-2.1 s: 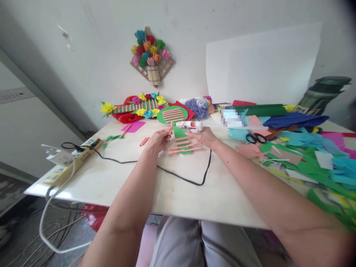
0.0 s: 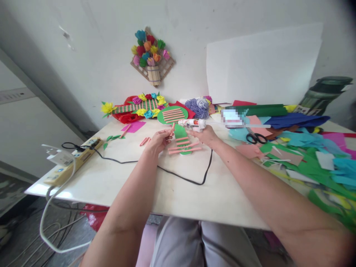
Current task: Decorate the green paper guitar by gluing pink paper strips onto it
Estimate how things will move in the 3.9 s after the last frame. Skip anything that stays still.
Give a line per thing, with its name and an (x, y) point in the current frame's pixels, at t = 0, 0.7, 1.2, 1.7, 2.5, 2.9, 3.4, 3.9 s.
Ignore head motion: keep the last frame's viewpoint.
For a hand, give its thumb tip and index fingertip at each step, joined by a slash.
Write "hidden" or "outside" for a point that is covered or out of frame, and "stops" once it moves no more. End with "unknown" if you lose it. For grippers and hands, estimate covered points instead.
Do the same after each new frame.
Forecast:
right hand: (188, 132)/(190, 130) (187, 133)/(189, 130) (186, 135)/(188, 132) (186, 135)/(187, 131) (185, 137)/(187, 133) stops

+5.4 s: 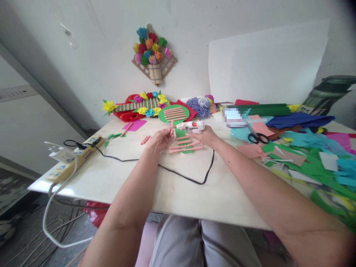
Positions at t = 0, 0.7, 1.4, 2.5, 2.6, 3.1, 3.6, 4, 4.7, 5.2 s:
white hot glue gun: (194, 126) (201, 120) (207, 119) (201, 117) (201, 118) (201, 118) (201, 118) (199, 118) (197, 119) (197, 120)
pink rolled paper strip: (172, 128) (172, 127) (179, 129) (183, 133) stops
left hand: (171, 130)/(171, 130) (173, 130)/(174, 130) (181, 130)/(180, 130) (180, 132)/(181, 133) (180, 133)/(181, 133) (180, 133)/(181, 133) (178, 128)/(178, 129) (176, 130)/(172, 135) (178, 132)/(173, 137) (179, 133)/(173, 138)
right hand: (187, 135)/(189, 130) (192, 127)/(195, 129) (201, 128)/(202, 128) (194, 126)/(195, 125) (194, 126)/(195, 125) (193, 126)/(195, 126) (194, 126)/(195, 126) (193, 126)/(194, 127) stops

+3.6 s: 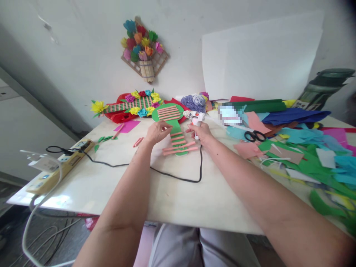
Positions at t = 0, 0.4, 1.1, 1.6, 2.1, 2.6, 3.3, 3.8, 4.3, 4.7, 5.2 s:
white hot glue gun: (195, 117) (194, 117) (192, 118) (191, 119) stops
left hand: (171, 129)/(172, 129) (170, 130)/(166, 136) (172, 132)/(167, 138) (173, 134)/(168, 139) (173, 134)/(168, 138) (173, 133)/(168, 136) (176, 132)/(166, 123) (177, 133)/(167, 123) (176, 133)/(164, 126) stops
right hand: (188, 126)/(190, 125) (187, 126)/(189, 127) (186, 126)/(187, 127) (185, 127)/(187, 129) (185, 128)/(186, 129) stops

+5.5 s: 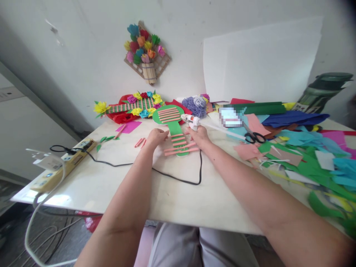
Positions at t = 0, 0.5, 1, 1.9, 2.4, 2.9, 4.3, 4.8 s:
left hand: (168, 131)/(166, 139) (172, 135)/(169, 141) (172, 135)/(169, 140) (172, 132)/(166, 134) (177, 135)/(168, 130) (173, 132)/(166, 130) unknown

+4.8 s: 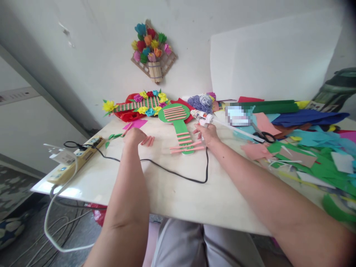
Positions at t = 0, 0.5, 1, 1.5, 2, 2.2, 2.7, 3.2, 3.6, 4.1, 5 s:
white hot glue gun: (203, 117) (203, 117) (204, 116) (200, 113) (200, 114) (200, 114) (201, 113) (199, 113) (201, 113) (200, 116) (194, 122)
pink rolled paper strip: hidden hidden (168, 124) (185, 126) (188, 126) (189, 126) (187, 129) (186, 131) (182, 128) (173, 125) (173, 126)
right hand: (195, 125)/(196, 126) (195, 126)/(196, 126) (195, 125)/(196, 125) (188, 123)/(193, 125) (189, 125)/(192, 124) (189, 125)/(193, 124) (190, 125)/(193, 123) (189, 126)/(191, 123) (191, 124)/(193, 122) (193, 124)/(194, 126) (188, 130)/(190, 130)

